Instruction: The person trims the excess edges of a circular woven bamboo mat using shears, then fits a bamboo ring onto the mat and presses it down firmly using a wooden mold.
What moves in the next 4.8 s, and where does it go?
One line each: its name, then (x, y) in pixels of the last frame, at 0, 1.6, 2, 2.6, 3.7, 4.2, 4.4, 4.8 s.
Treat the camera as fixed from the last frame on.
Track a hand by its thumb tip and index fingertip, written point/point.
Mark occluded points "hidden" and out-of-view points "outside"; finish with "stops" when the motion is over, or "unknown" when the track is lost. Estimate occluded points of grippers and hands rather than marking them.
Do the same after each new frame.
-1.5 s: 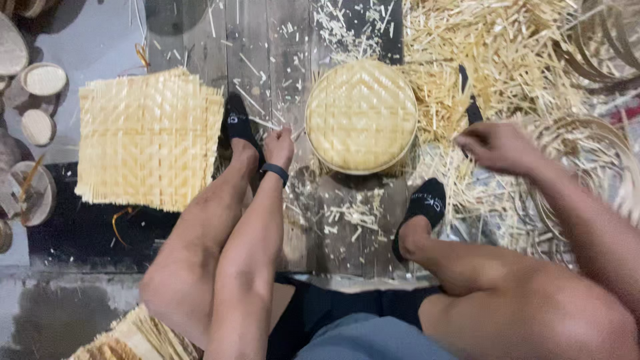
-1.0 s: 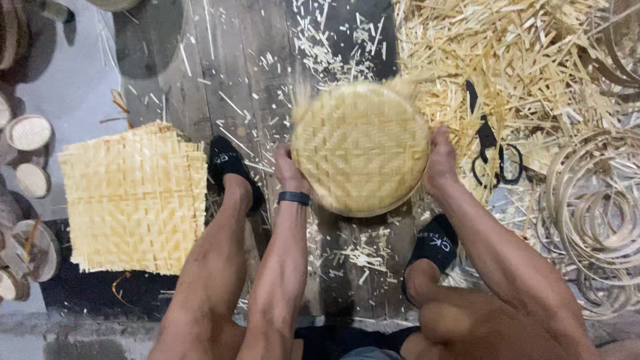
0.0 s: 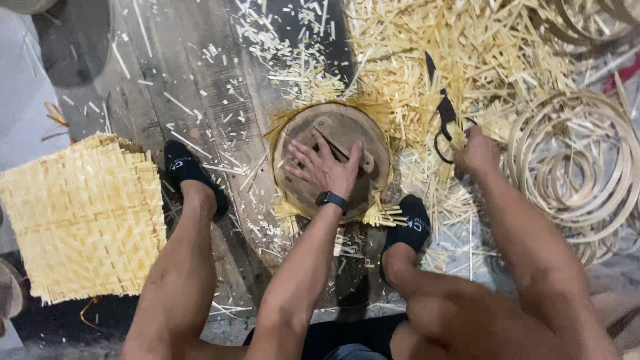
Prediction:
round woven bamboo tray: (332, 163) (333, 160) (330, 161) (318, 165) (322, 172) (325, 174) (324, 171) (321, 175)
round wooden mold: (332, 161) (330, 159) (329, 161) (320, 165) (322, 172) stops
black shears: (446, 110) hidden (463, 27) (433, 150) (379, 129) (366, 126) (395, 129) (374, 128)
pile of bamboo scraps: (440, 70) (440, 70) (435, 43) (429, 56) stops
left hand: (359, 144)/(311, 130) (357, 150)/(312, 131) (355, 152)/(311, 134) (357, 167)/(318, 133) (357, 192)/(343, 147) (346, 206)/(352, 165) (351, 210)/(345, 164) (367, 192)/(328, 157)
right hand: (455, 151)/(468, 134) (542, 207)/(536, 186) (484, 36)/(495, 31) (438, 172)/(467, 170) (394, 149)/(416, 132) (392, 146)/(414, 131) (414, 140)/(430, 136) (395, 135)/(418, 136)

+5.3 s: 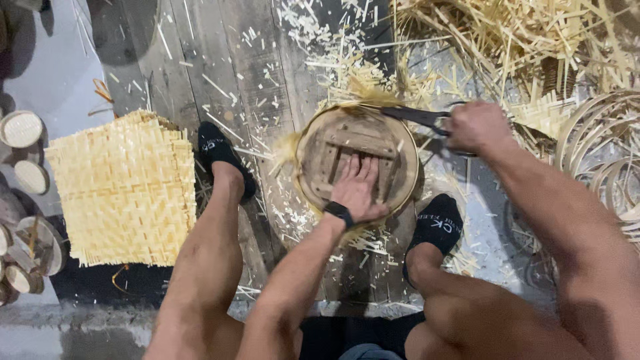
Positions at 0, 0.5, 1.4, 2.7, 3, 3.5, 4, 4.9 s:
black shears: (422, 118) (426, 121) (408, 116) (444, 136) (406, 119) (415, 123) (419, 126) (409, 120)
left hand: (386, 206)/(370, 155) (361, 220)/(372, 170) (392, 172)/(361, 133) (393, 189)/(365, 149) (389, 182)/(358, 149) (380, 195)/(367, 158) (364, 210)/(372, 166) (366, 212)/(380, 174)
right hand: (445, 133)/(468, 130) (453, 138)/(463, 132) (429, 143)/(456, 122) (459, 154)/(477, 135) (442, 140)/(449, 123) (435, 132)/(461, 135) (436, 144)/(455, 136) (427, 137)/(457, 130)

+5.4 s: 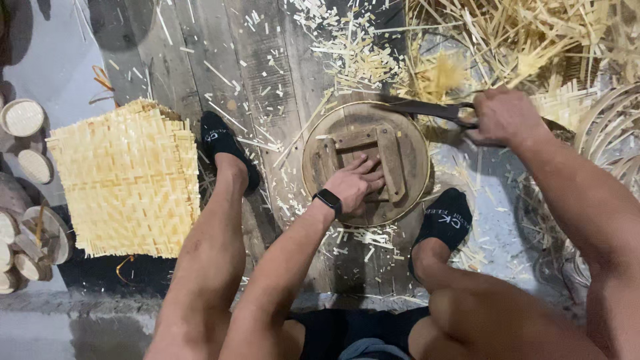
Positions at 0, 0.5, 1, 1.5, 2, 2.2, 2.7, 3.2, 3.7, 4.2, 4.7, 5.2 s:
round woven bamboo tray: (366, 164) (365, 166) (366, 164) (366, 167) (365, 172) (365, 170) (366, 162) (369, 148) (370, 147) (342, 127) (324, 135) outside
round wooden mold: (366, 164) (365, 166) (366, 164) (366, 167) (368, 172) (367, 170) (366, 162) (367, 149) (368, 148) (366, 138) (427, 185) (424, 166)
black shears: (440, 111) (452, 82) (529, 135) (467, 119) (470, 129) stops
left hand: (357, 210)/(386, 176) (359, 210)/(386, 179) (362, 208)/(387, 177) (375, 145)/(365, 151) (400, 117)/(386, 116) (398, 117)/(387, 111) (319, 128)/(317, 130) (322, 181)/(322, 186) (333, 190)/(330, 193) (322, 173)/(306, 162) (297, 179)/(304, 178) (274, 68)/(262, 65)
right hand: (465, 125)/(486, 116) (470, 110)/(497, 106) (527, 140)/(542, 147) (472, 150)/(494, 146) (422, 158)/(422, 160) (420, 158)/(424, 161) (421, 170)/(425, 172) (428, 161)/(429, 157) (432, 159)/(435, 158) (354, 154)/(359, 133) (477, 172)/(451, 158) (482, 155)/(458, 139)

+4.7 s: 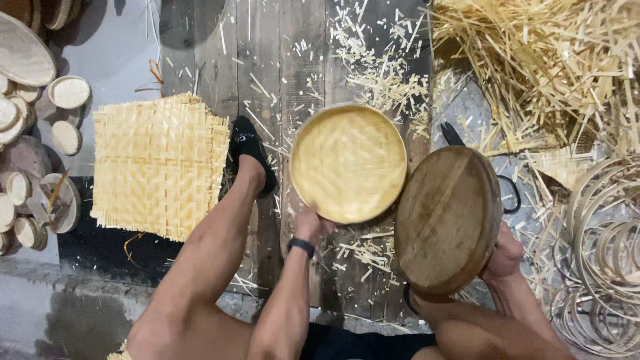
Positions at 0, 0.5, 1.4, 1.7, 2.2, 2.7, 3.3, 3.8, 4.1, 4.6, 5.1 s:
round woven bamboo tray: (348, 163) outside hidden hidden hidden hidden hidden hidden outside stops
round wooden mold: (447, 220) (444, 204) (364, 162) (364, 162) (364, 162) (364, 162) (364, 162) hidden hidden hidden hidden
square woven bamboo mat: (158, 167) (158, 167) (144, 170) outside (382, 174) (390, 165) (420, 168) (385, 160) (376, 159) (382, 161) (382, 161)
thin bamboo ring: hidden hidden hidden hidden hidden hidden hidden hidden hidden outside (431, 170)
left hand: (315, 199)/(321, 199) (322, 96)/(309, 92) (198, 186)/(177, 165) (43, 179)/(17, 157) (361, 246)/(379, 229) (328, 171)/(319, 170) (390, 222)/(390, 220) (324, 174)/(314, 169) (321, 177)/(312, 171) (309, 152)/(274, 142) (316, 133)/(333, 141)
right hand: (491, 219)/(468, 202) (495, 205)/(474, 188) (403, 218)/(395, 227) (423, 214)/(416, 224) (453, 190)/(450, 190) (449, 189)/(462, 186) (379, 200)/(383, 170) (373, 198)/(375, 168) (506, 184)/(532, 165) outside (571, 246)/(617, 184)

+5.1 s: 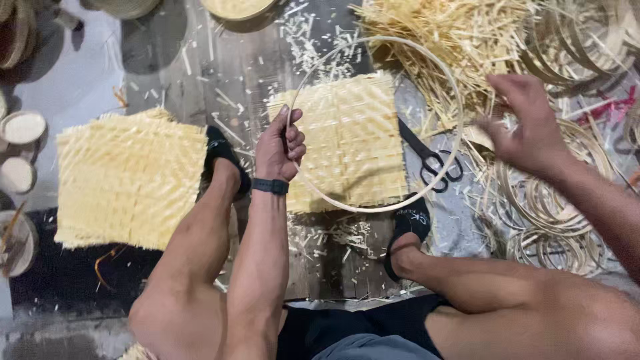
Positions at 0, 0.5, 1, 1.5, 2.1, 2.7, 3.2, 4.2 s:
thin bamboo ring: (375, 125) (369, 151) (355, 153) (326, 145) (331, 143) (333, 144) stops
left hand: (283, 107)/(297, 115) (277, 127)/(276, 145) (276, 130)/(281, 150) (258, 146)/(264, 155) (282, 162)/(273, 155) (288, 163)/(284, 161) (289, 168)/(285, 165) (321, 104)/(323, 104)
right hand: (468, 131)/(479, 81) (433, 94)/(424, 84) (424, 95)/(425, 120) (390, 137)/(392, 125) (383, 133)/(389, 126) (384, 131)/(392, 128) (387, 132)/(394, 130) (325, 156)/(329, 151)

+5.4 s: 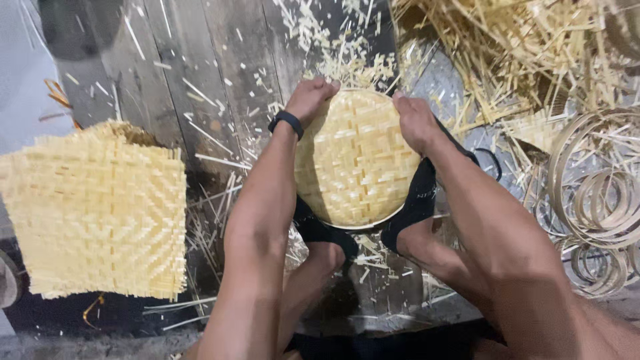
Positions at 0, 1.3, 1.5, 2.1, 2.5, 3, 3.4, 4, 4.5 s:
round wooden mold: hidden hidden hidden hidden (358, 176) (366, 191) (367, 190) (355, 171) (354, 173)
black shears: (474, 158) (474, 158) (474, 158) (474, 158) (474, 158) (474, 158) (474, 158) (452, 177) (437, 160)
square woven bamboo mat: (358, 157) (357, 184) (357, 184) (355, 147) (363, 187) (377, 194) (375, 194) (367, 181) (364, 183)
thin bamboo ring: (358, 159) (357, 191) (357, 191) (356, 162) (364, 188) (378, 197) (377, 197) (365, 184) (363, 185)
left hand: (337, 85)/(324, 102) (256, 158)/(255, 162) (268, 146)/(270, 158) (225, 149)/(249, 137) (293, 150)/(269, 141) (378, 152)/(371, 131) (381, 145)/(376, 112) (398, 170)/(347, 140) (395, 181)/(355, 142)
right hand: (400, 95)/(398, 119) (531, 187)/(544, 174) (452, 166)/(458, 158) (458, 122)/(434, 128) (409, 162)/(415, 154) (399, 161)/(414, 154) (406, 163)/(416, 165) (445, 204)/(456, 193) (442, 173)/(462, 179)

